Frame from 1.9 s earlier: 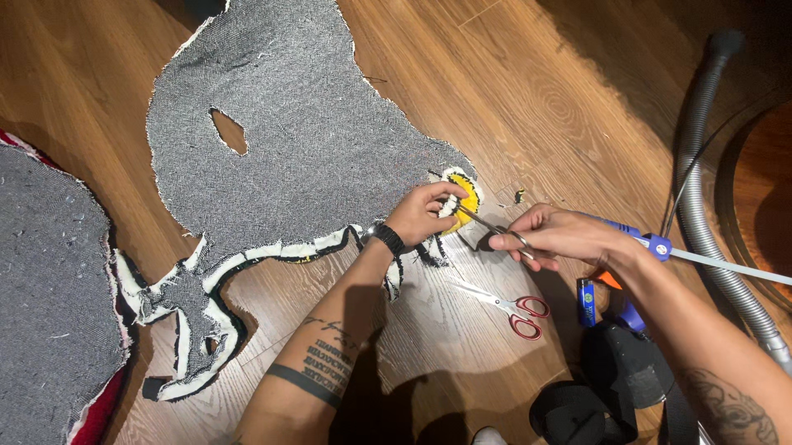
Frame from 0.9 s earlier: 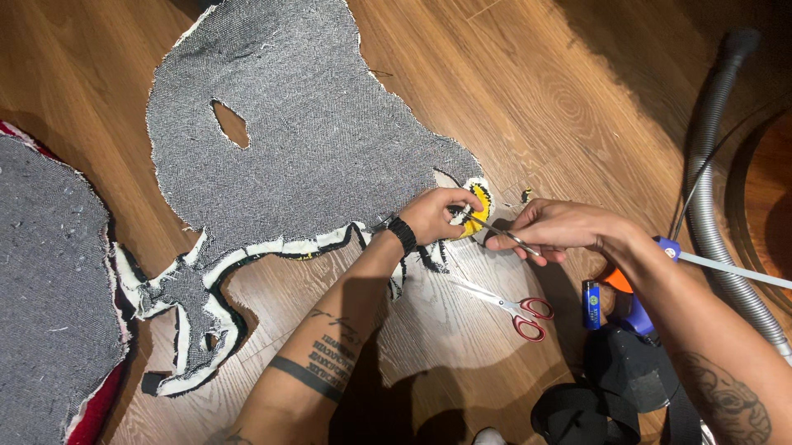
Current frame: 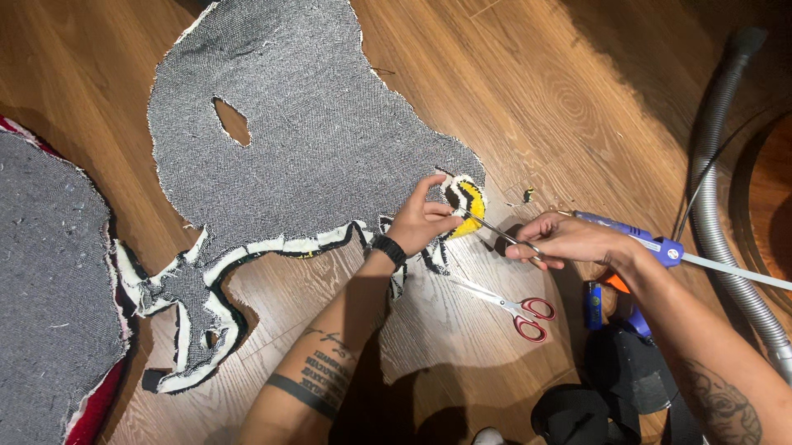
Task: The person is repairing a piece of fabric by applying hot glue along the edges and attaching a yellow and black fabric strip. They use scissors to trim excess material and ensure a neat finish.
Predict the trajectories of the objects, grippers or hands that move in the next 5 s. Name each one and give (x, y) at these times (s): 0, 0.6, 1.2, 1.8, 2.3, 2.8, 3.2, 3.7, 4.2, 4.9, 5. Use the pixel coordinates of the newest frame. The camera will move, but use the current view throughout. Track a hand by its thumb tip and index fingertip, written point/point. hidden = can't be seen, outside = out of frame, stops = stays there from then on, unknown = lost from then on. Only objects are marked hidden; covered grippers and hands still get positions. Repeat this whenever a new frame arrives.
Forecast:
small silver scissors: (501, 234) (504, 234) (503, 230) (500, 231) (498, 232) (495, 233) (494, 235) (485, 338) (479, 375) stops
left hand: (460, 221)/(440, 176) (455, 214)/(441, 177) (453, 215)/(440, 179) (454, 216)/(441, 177) (453, 217)/(438, 178) (457, 224)/(441, 181) (457, 225)/(438, 178) (467, 254)/(472, 193) (437, 236)/(449, 210) (439, 250)/(455, 230) (440, 248)/(454, 233)
right hand: (511, 256)/(526, 265) (518, 263)/(530, 267) (518, 260)/(534, 268) (517, 260)/(532, 268) (510, 263)/(528, 270) (506, 261)/(524, 269) (507, 264)/(521, 270) (529, 350)/(520, 343) (475, 333)/(474, 321) (463, 253)/(463, 249) (464, 253)/(462, 250)

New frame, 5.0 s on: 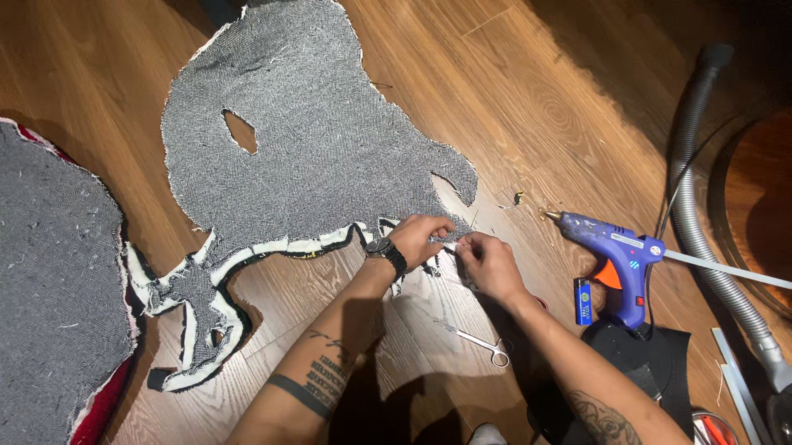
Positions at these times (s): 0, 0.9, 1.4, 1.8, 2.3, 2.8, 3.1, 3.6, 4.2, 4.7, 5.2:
red-handled scissors: (493, 278) (493, 278) (493, 278) (493, 278) (491, 308) (476, 309) (482, 300) (482, 294) (477, 292) (473, 295) (527, 325)
left hand: (437, 248)/(449, 233) (461, 259)/(462, 255) (460, 253)/(459, 256) (461, 253)/(457, 254) (463, 250)/(462, 252) (466, 250)/(465, 251) (466, 250)/(463, 253) (468, 249)/(465, 248) (468, 251)/(466, 250) (467, 250)/(463, 250) (453, 258)/(458, 249)
right hand: (459, 251)/(457, 250) (468, 266)/(470, 245) (463, 266)/(463, 251) (481, 264)/(479, 249) (507, 325)/(511, 304) (482, 331)/(463, 335) (471, 321)/(462, 326) (463, 310)/(462, 317) (462, 303)/(461, 309) (456, 312)/(460, 311) (521, 358)/(537, 344)

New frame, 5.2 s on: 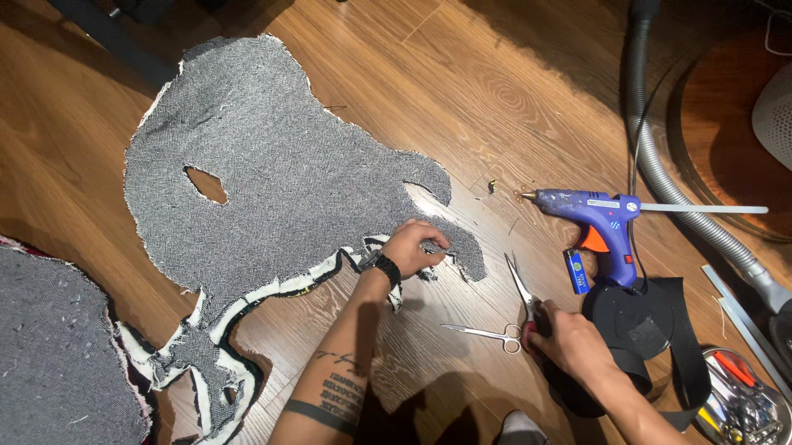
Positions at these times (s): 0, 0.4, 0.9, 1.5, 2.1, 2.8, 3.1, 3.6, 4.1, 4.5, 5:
red-handled scissors: (530, 305) (528, 313) (526, 326) stops
left hand: (444, 258)/(447, 248) (443, 249)/(443, 248) (427, 250)/(429, 244) (410, 246)/(419, 240) (448, 274)/(446, 254) (462, 291)/(447, 251) (464, 292)/(447, 248) (460, 287)/(449, 245) (452, 285)/(449, 245) (453, 282)/(449, 243) (460, 256)/(450, 241)
right hand: (532, 338)/(543, 320) (459, 260)/(457, 240) (450, 247)/(448, 240) (447, 248)/(449, 243) (448, 248)/(451, 243) (450, 247)/(451, 243) (451, 248)/(452, 243) (458, 261)/(458, 253) (459, 263)/(459, 255) (456, 265)/(460, 248) (469, 257)/(468, 245)

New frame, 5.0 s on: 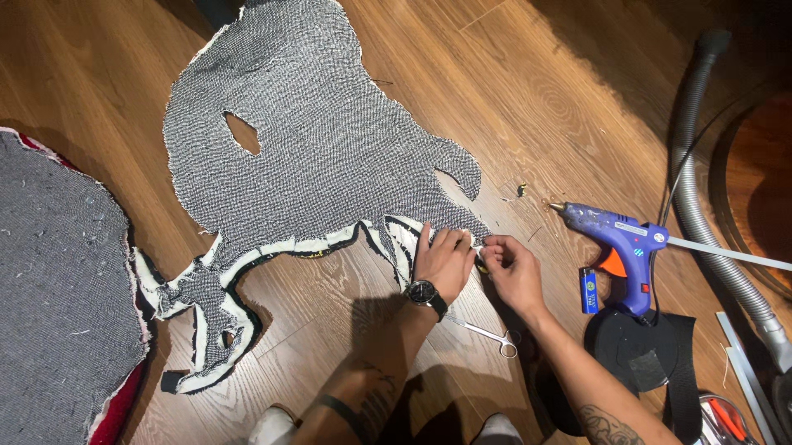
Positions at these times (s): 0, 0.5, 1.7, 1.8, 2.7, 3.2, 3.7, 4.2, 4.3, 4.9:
blue hot glue gun: (625, 236) (625, 236) (625, 236) (625, 236) (647, 231) (628, 234) (549, 247) (523, 241) stops
left hand: (476, 251)/(469, 235) (480, 263)/(469, 234) (472, 277)/(472, 238) (471, 278)/(472, 237) (477, 265)/(471, 251) (471, 245)/(468, 247) (462, 252)/(448, 243) (458, 257)/(441, 258) stops
right hand: (484, 254)/(486, 243) (486, 260)/(485, 248) (514, 253)/(512, 245) (565, 253)/(568, 245) (658, 246)/(646, 273) (632, 255)/(628, 242) (529, 272)/(533, 261) (506, 251)/(512, 259) stops

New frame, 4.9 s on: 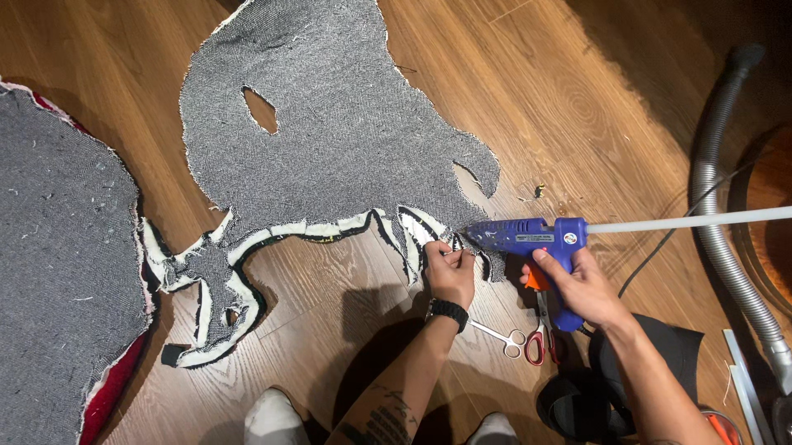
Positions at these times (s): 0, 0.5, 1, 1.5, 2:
blue hot glue gun: (544, 241) (547, 246) (553, 251) (557, 255) (562, 257)
right hand: (520, 253)/(525, 261) (532, 256)/(537, 266) (533, 262)/(537, 272) (535, 269)/(540, 279) (545, 270)/(554, 285)

